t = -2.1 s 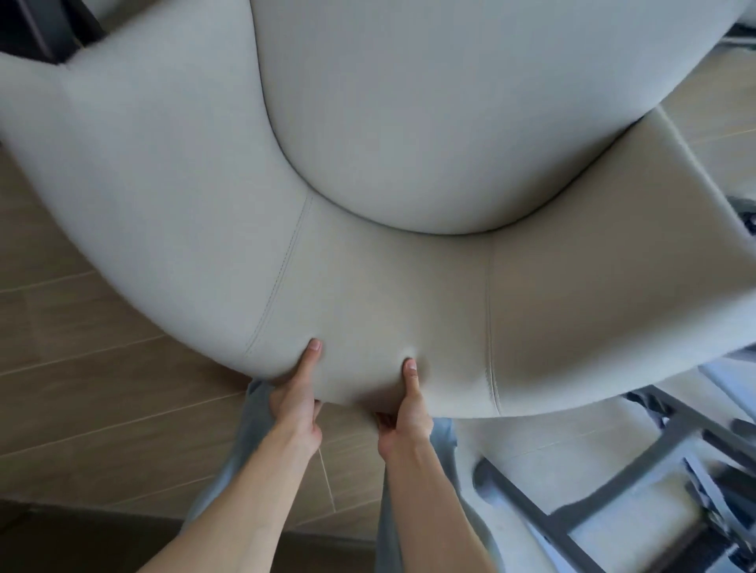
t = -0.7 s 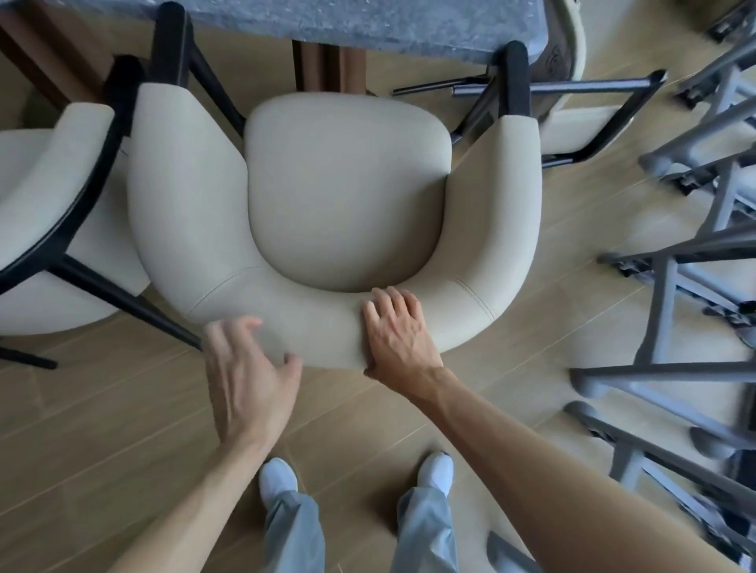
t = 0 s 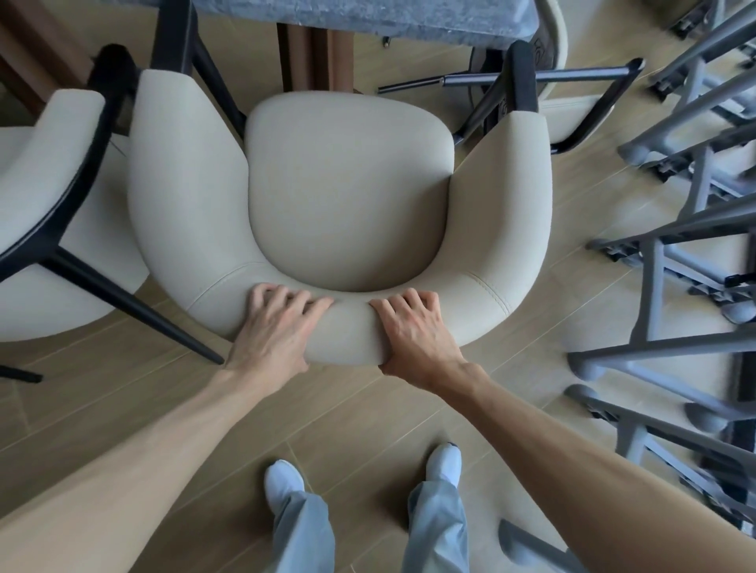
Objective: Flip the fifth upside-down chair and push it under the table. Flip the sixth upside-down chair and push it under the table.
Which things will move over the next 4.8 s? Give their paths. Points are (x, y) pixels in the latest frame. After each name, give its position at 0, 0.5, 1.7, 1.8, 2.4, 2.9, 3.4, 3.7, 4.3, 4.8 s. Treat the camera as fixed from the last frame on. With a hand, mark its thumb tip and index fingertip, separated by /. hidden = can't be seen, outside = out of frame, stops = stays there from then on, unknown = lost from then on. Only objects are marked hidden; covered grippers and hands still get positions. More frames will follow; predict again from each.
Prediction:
cream armchair with black frame: (348, 225) (349, 227) (265, 236) stops
left hand: (300, 367)/(323, 301) (291, 363)/(318, 301) outside/(711, 22) outside outside outside outside outside outside outside/(639, 5)
right hand: (387, 357)/(379, 308) (387, 355)/(380, 302) outside outside outside outside outside outside outside outside

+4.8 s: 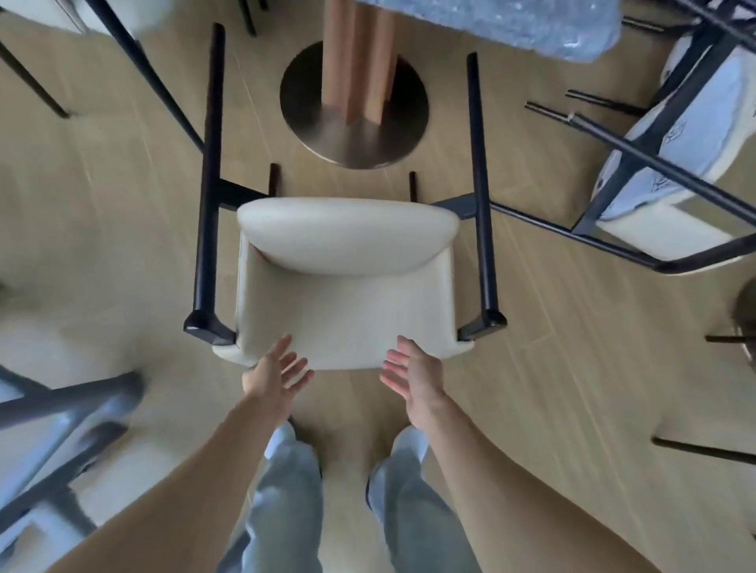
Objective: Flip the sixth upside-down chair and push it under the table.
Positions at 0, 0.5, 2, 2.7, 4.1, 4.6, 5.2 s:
cream armchair with black frame: (348, 278) (348, 278) (354, 302) (358, 235) (369, 231) (360, 235) (371, 252)
left hand: (295, 344)/(293, 345) (317, 356)/(311, 372) (298, 407)/(284, 437) (293, 317)/(260, 369) (262, 289)/(221, 337) (263, 283)/(219, 326) (268, 286)/(230, 283)
right hand: (394, 344)/(390, 350) (353, 352)/(357, 361) (380, 417)/(384, 434) (416, 329)/(420, 351) (428, 316)/(437, 339) (427, 311)/(440, 335) (473, 301)/(508, 310)

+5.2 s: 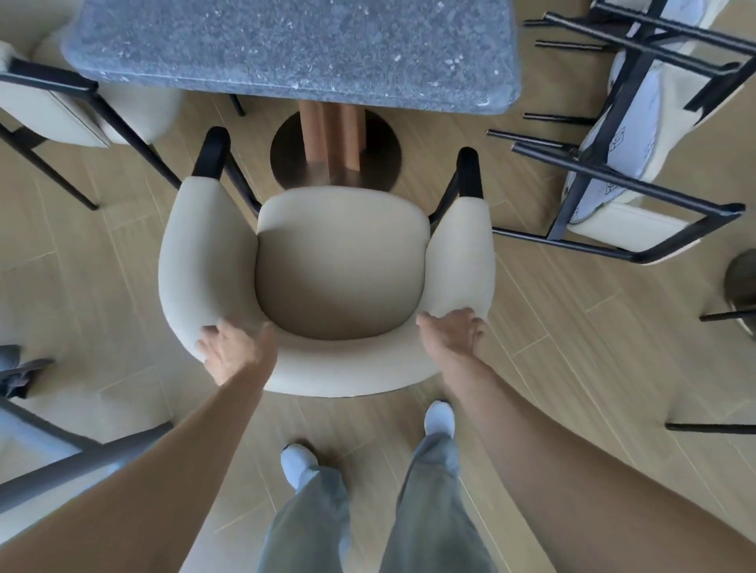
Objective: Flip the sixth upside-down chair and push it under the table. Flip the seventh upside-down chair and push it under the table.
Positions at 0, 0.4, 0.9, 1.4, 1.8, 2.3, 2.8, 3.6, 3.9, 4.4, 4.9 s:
cream armchair with black frame: (337, 289) (301, 256) (301, 256) (301, 256) (301, 256) (301, 256) (301, 256) hidden hidden hidden hidden
cream armchair with black frame: (626, 177) (626, 177) (626, 177) (626, 177) (626, 177) (626, 177) (626, 177) (626, 177) (626, 177) (600, 192) (609, 178)
left hand: (265, 326)/(237, 327) (537, 195)/(531, 193) outside outside outside outside outside (691, 192)/(685, 193) (651, 218)/(651, 223) (629, 230)/(620, 232) (641, 222)/(626, 230)
right hand: (424, 315)/(458, 318) (597, 231)/(580, 215) outside outside outside outside outside (691, 156)/(684, 166) (652, 194)/(651, 202) (628, 200)/(622, 210) (638, 192)/(631, 200)

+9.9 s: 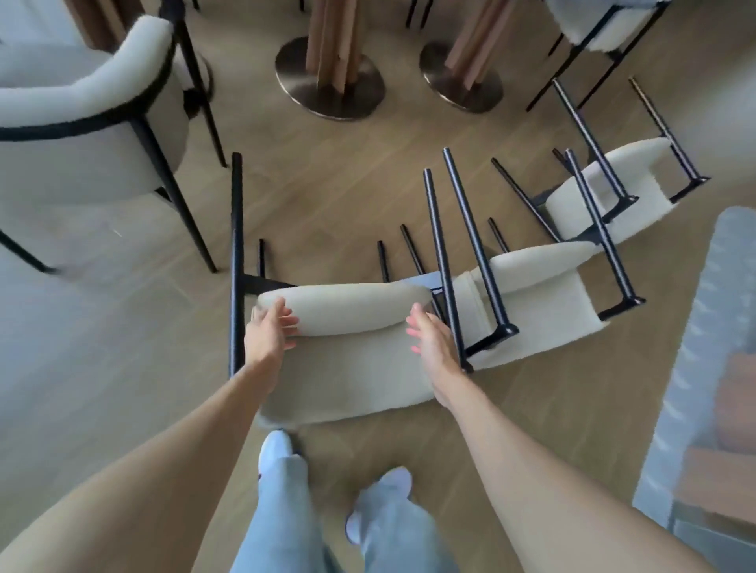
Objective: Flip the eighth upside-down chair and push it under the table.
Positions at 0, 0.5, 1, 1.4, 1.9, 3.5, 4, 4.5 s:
cream armchair with black frame: (348, 348) (348, 348) (347, 358) (349, 351) (363, 366) (336, 212) (332, 208) (329, 205)
left hand: (281, 302)/(293, 316) (316, 418)/(317, 424) (331, 407)/(324, 414) (316, 405)/(307, 405) (335, 447)/(323, 447) (337, 255)/(313, 286) unknown
right hand: (413, 306)/(401, 320) (346, 406)/(346, 410) (363, 397)/(364, 405) (366, 398)/(366, 398) (390, 429)/(392, 433) unknown

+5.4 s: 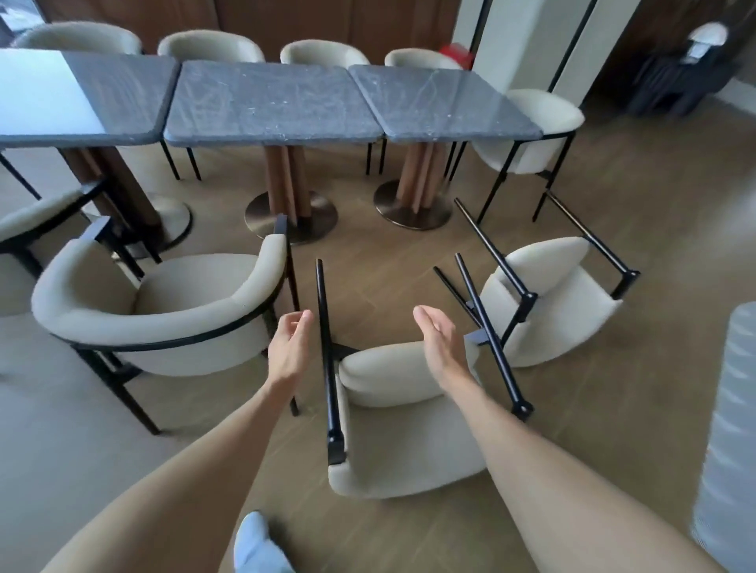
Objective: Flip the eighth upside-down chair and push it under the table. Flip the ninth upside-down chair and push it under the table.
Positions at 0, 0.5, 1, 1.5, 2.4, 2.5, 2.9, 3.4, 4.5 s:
cream armchair with black frame: (408, 413) (408, 413) (408, 413) (408, 413) (426, 383) (429, 374) (443, 325) (430, 274) (426, 251)
left hand: (309, 310)/(311, 315) (403, 331)/(402, 339) (393, 446)/(394, 453) (386, 477)/(382, 493) (408, 440)/(394, 462) (412, 432)/(397, 456) (432, 387)/(416, 423) (428, 292)/(420, 298) (428, 263)/(418, 270)
right hand: (417, 308)/(415, 307) (476, 337)/(469, 343) (434, 434)/(436, 448) (435, 468)/(440, 479) (467, 424)/(478, 441) (473, 417)/(482, 432) (500, 372)/(514, 390) (474, 282)/(506, 287) (482, 257)/(502, 257)

